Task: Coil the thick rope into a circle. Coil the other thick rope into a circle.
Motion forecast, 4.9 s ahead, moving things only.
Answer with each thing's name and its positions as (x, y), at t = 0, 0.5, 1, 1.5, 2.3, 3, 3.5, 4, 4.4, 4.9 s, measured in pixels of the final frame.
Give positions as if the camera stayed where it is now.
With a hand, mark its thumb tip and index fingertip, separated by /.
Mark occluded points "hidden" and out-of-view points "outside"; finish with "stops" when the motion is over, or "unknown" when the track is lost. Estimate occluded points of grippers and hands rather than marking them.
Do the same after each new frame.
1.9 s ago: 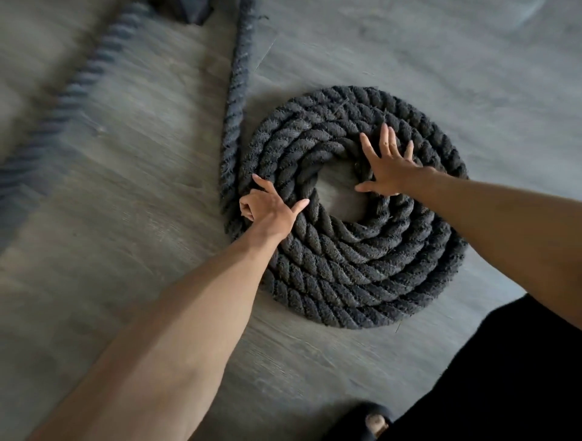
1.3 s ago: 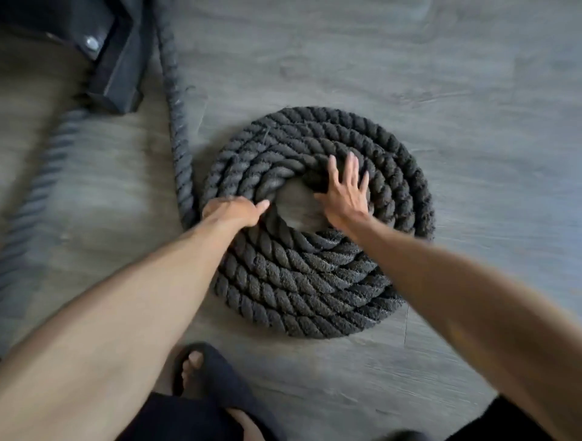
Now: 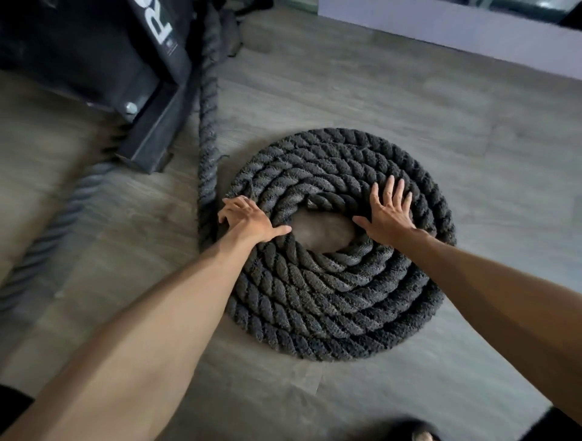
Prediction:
thick dark gray rope: (327, 264) (331, 227) (318, 225) (322, 210) (338, 129) (339, 117) stops
left hand: (292, 226)/(241, 197) (294, 197)/(235, 192) (296, 174)/(271, 122) (297, 163)/(271, 116) (312, 98)/(261, 89) (299, 102)/(259, 92) (229, 206)/(218, 211) outside unknown
right hand: (354, 216)/(375, 185) (346, 174)/(355, 146) (346, 193)/(389, 180) (353, 177)/(388, 162) (351, 80)/(360, 53) (343, 87)/(350, 64) (263, 188)/(261, 197) outside unknown

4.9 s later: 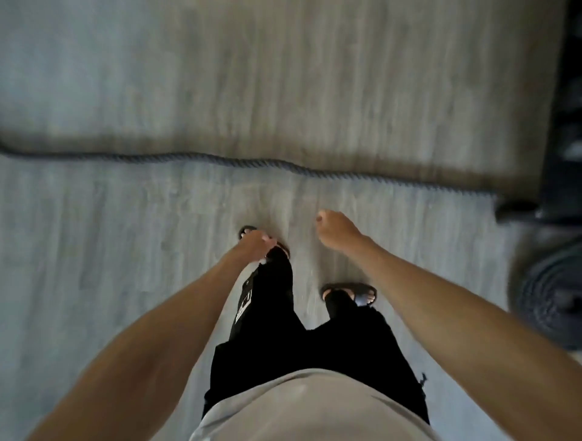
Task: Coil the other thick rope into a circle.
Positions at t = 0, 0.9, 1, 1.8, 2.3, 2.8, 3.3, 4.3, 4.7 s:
thick dark gray rope: (250, 163) (250, 163) (250, 163) (250, 163) (250, 163) (250, 163) (250, 163) outside outside
left hand: (274, 239)/(270, 245) outside outside outside outside outside outside outside outside
right hand: (322, 220)/(321, 227) outside/(1, 175) outside outside outside outside outside outside outside

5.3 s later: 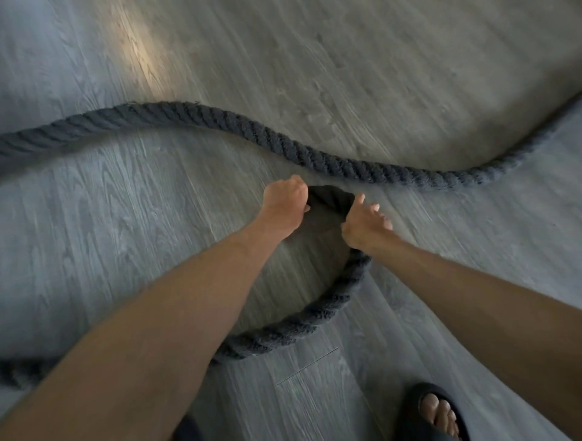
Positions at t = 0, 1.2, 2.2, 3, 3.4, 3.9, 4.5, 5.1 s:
thick dark gray rope: (332, 198) (307, 232) (285, 190) (292, 258) (286, 289) (293, 287) (294, 289) (298, 286)
left hand: (307, 204)/(292, 187) (291, 254)/(307, 182) (309, 244)/(235, 215) (282, 239)/(286, 193) (284, 241)/(273, 207) (275, 247)/(267, 196) (275, 239)/(269, 195) (300, 242)/(275, 189)
right hand: (345, 226)/(362, 196) (303, 260)/(325, 193) (293, 220)/(344, 202) (283, 244)/(309, 205) (289, 257)/(318, 215) (290, 244)/(295, 191) (310, 268)/(342, 215) (320, 238)/(307, 187)

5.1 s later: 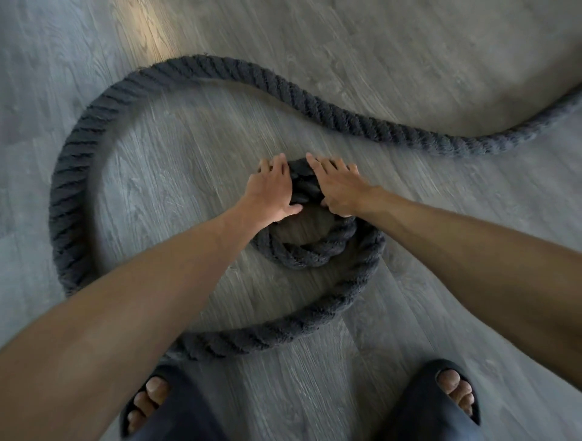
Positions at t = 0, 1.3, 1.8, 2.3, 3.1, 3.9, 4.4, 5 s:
thick dark gray rope: (302, 256) (291, 249) (306, 249) (313, 251) (320, 253) (338, 273) (334, 272) (373, 265)
left hand: (304, 206)/(281, 153) (305, 201)/(279, 161) (298, 202)/(279, 157) (308, 196)/(293, 159) (319, 192)/(315, 140) (314, 220)/(280, 193) (330, 196)/(324, 154) (345, 215)/(320, 192)
right hand: (325, 204)/(313, 152) (322, 203)/(353, 175) (326, 191)/(352, 165) (327, 195)/(357, 165) (347, 202)/(355, 163) (344, 212)/(359, 171) (361, 225)/(415, 206) (388, 208)/(425, 170)

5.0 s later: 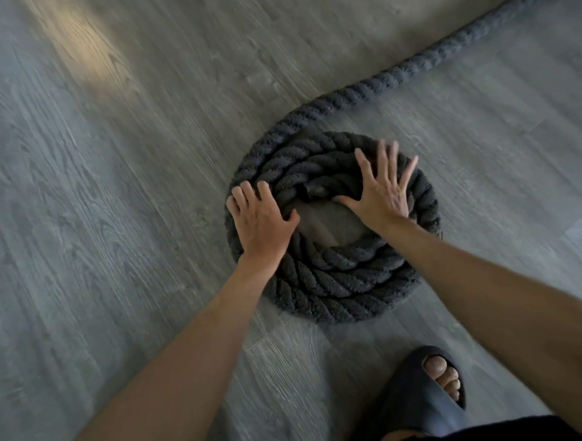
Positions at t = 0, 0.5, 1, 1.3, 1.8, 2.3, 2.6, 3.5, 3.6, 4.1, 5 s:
thick dark gray rope: (332, 257) (346, 243) (371, 229) (405, 217) (446, 200) (451, 178) (460, 166) (557, 124) (563, 121) outside outside
left hand: (294, 213)/(265, 195) (338, 169)/(316, 134) (376, 152)/(351, 111) (388, 147)/(360, 118) (422, 156)/(385, 130) (474, 120)/(469, 71) (480, 122)/(491, 63) (566, 90)/(497, 62) (571, 88)/(501, 63) outside/(530, 81) outside
right hand: (338, 197)/(367, 152) (371, 180)/(399, 147) (417, 181)/(465, 175) (444, 156)/(469, 132) (472, 163)/(527, 145) (504, 170)/(549, 153) (511, 178)/(567, 194) outside outside outside outside

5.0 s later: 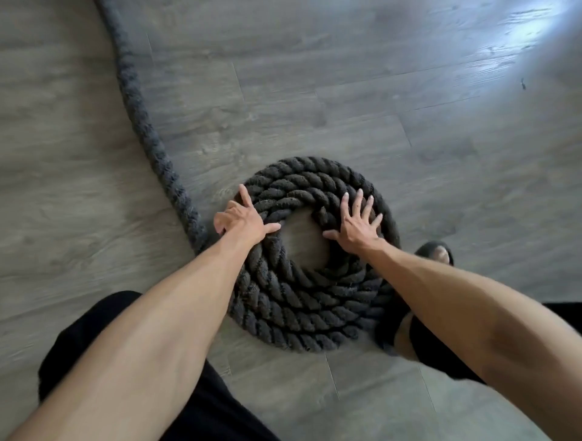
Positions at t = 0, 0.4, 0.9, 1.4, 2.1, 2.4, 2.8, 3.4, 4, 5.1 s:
thick dark gray rope: (307, 276) (307, 222) (308, 183) (303, 128) (282, 112) (276, 85) (278, 45) (274, 10) outside outside
left hand: (284, 225)/(242, 185) (270, 188)/(214, 180) (268, 161)/(213, 176) (281, 125)/(239, 154) (252, 65)/(210, 24) (250, 43)/(201, 13) (248, 8)/(192, 11) outside/(193, 1) outside outside
right hand: (322, 233)/(346, 197) (305, 177)/(306, 135) (312, 157)/(322, 123) (294, 95)/(287, 55) (300, 77)/(323, 57) (291, 43)/(306, 14) (273, 4)/outside outside outside outside

